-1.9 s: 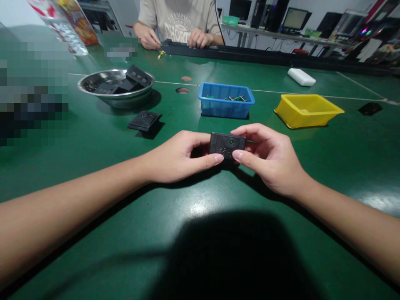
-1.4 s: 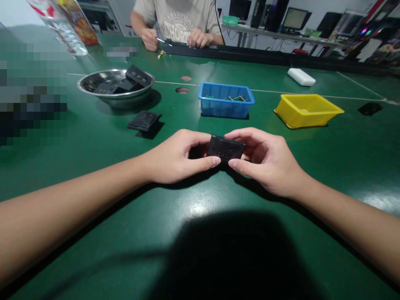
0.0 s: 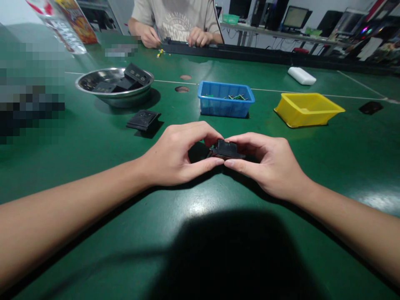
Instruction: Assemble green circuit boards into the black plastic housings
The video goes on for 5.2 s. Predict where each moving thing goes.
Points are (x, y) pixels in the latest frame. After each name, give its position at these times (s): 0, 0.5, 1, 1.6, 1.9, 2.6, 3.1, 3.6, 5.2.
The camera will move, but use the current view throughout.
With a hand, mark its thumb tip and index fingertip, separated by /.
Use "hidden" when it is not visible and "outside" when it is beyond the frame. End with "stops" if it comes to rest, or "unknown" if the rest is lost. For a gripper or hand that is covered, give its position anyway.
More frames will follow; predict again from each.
black plastic housing with cover: (226, 150) (226, 147) (224, 144) (225, 147) (225, 145) (222, 148) (214, 142) (164, 133) (170, 129)
steel bowl of black housings: (114, 87) (114, 87) (114, 87) (114, 87) (114, 87) (114, 87) (114, 87) (114, 87) (195, 291)
left hand: (225, 163)/(222, 148) (225, 159)/(222, 144) (222, 157)/(220, 144) (217, 160)/(218, 148) (217, 158)/(215, 147) (227, 156)/(207, 162) (234, 210)/(220, 203) (236, 210)/(224, 202) (205, 177)/(204, 183)
right hand: (225, 165)/(222, 146) (225, 161)/(223, 142) (228, 158)/(226, 137) (227, 162)/(224, 139) (227, 160)/(224, 138) (224, 162)/(218, 138) (228, 146)/(215, 141) (186, 126)/(172, 127) (165, 202)/(129, 226)

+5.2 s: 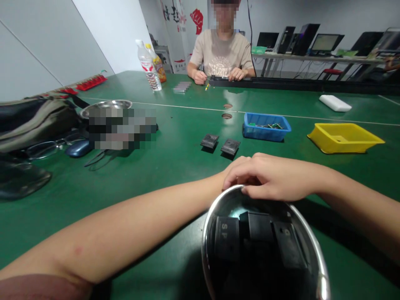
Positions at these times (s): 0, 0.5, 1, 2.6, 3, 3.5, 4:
steel bowl of black housings: (264, 250) (248, 244) (248, 244) (256, 247) (259, 252) (177, 126) (188, 115)
black plastic housing: hidden hidden (265, 153) (273, 157) stops
left hand: (245, 186)/(244, 190) (267, 180)/(259, 181) (268, 182)/(261, 181) (253, 181)/(253, 171) (258, 181)/(259, 178) (272, 187)/(269, 185) (271, 186)/(265, 186)
right hand: (242, 193)/(227, 202) outside/(231, 296) (267, 154)/(258, 149) (238, 198)/(235, 192) (238, 208)/(258, 205) (207, 118)/(217, 123) (189, 113)/(203, 120)

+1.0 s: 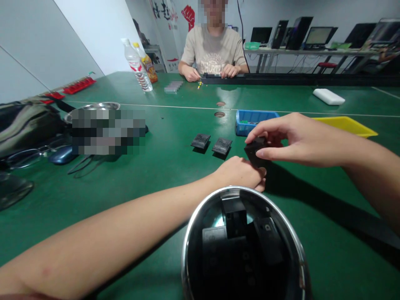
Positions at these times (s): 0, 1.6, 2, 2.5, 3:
steel bowl of black housings: (245, 254) (245, 253) (246, 259) (162, 128) (177, 115)
black plastic housing: (256, 152) (266, 155) stops
left hand: (262, 180)/(255, 179) (248, 180)/(247, 170) (253, 180)/(253, 177) (266, 185)/(263, 184) (265, 185)/(259, 184)
right hand: (257, 153)/(248, 147) (228, 201)/(226, 194) (228, 211)/(248, 208) (194, 118)/(205, 122) (178, 112)/(193, 120)

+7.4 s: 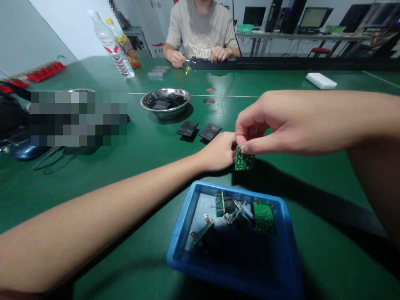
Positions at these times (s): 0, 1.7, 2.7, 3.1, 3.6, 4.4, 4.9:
blue plastic tray of circuit boards: (234, 238) (178, 107) (247, 98) stops
green circuit board: (244, 159) (244, 151) (242, 152) (244, 160) (243, 158) (247, 156) (247, 156)
yellow plastic tray: (332, 113) (332, 113) (332, 113) (332, 113) (314, 101) (248, 73) (238, 76)
left hand: (248, 154)/(244, 155) (249, 158)/(246, 155) (247, 160)/(247, 157) (252, 166)/(244, 156) (250, 165)/(246, 153) (237, 126)/(238, 133) (232, 123)/(231, 127)
right hand: (243, 151)/(247, 155) (226, 98)/(231, 92) (272, 102)/(269, 95) (296, 114)/(297, 107) (283, 111)/(273, 102) (244, 117)/(222, 104) (239, 134)/(213, 119)

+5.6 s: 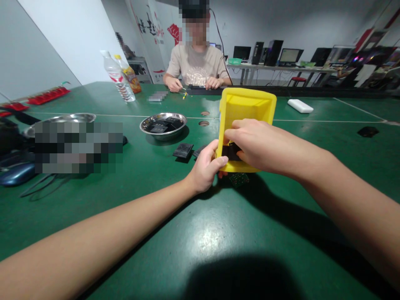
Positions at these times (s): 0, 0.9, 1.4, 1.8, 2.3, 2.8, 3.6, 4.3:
yellow plastic tray: (246, 130) (242, 129) (237, 129) (237, 128) (245, 116) (296, 112) (293, 128) (302, 131)
flat black cover plate: (231, 152) (232, 150) (225, 176) (220, 194) stops
left hand: (231, 157)/(228, 152) (229, 150)/(226, 152) (226, 148)/(226, 148) (228, 146)/(225, 151) (221, 146)/(228, 147) (247, 184)/(247, 173) (244, 181)/(241, 173) (236, 170)/(225, 176)
right hand: (235, 150)/(232, 149) (233, 147)/(224, 147) (224, 179)/(220, 183) (235, 149)/(236, 145) (255, 118)/(252, 105) (301, 122)/(309, 115) (311, 128)/(324, 122) (244, 175)/(243, 157)

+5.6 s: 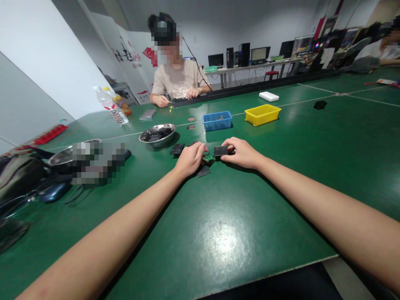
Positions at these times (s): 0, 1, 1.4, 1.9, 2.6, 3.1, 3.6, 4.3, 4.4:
left hand: (205, 145)/(207, 153) (217, 163)/(211, 159) (214, 159)/(209, 154) (214, 156)/(207, 149) (216, 159)/(213, 146) (215, 159)/(215, 148) stops
right hand: (222, 159)/(222, 152) (225, 158)/(220, 148) (225, 155)/(221, 141) (227, 154)/(222, 146) (225, 157)/(221, 147) (222, 160)/(219, 150) (223, 159)/(221, 150) stops

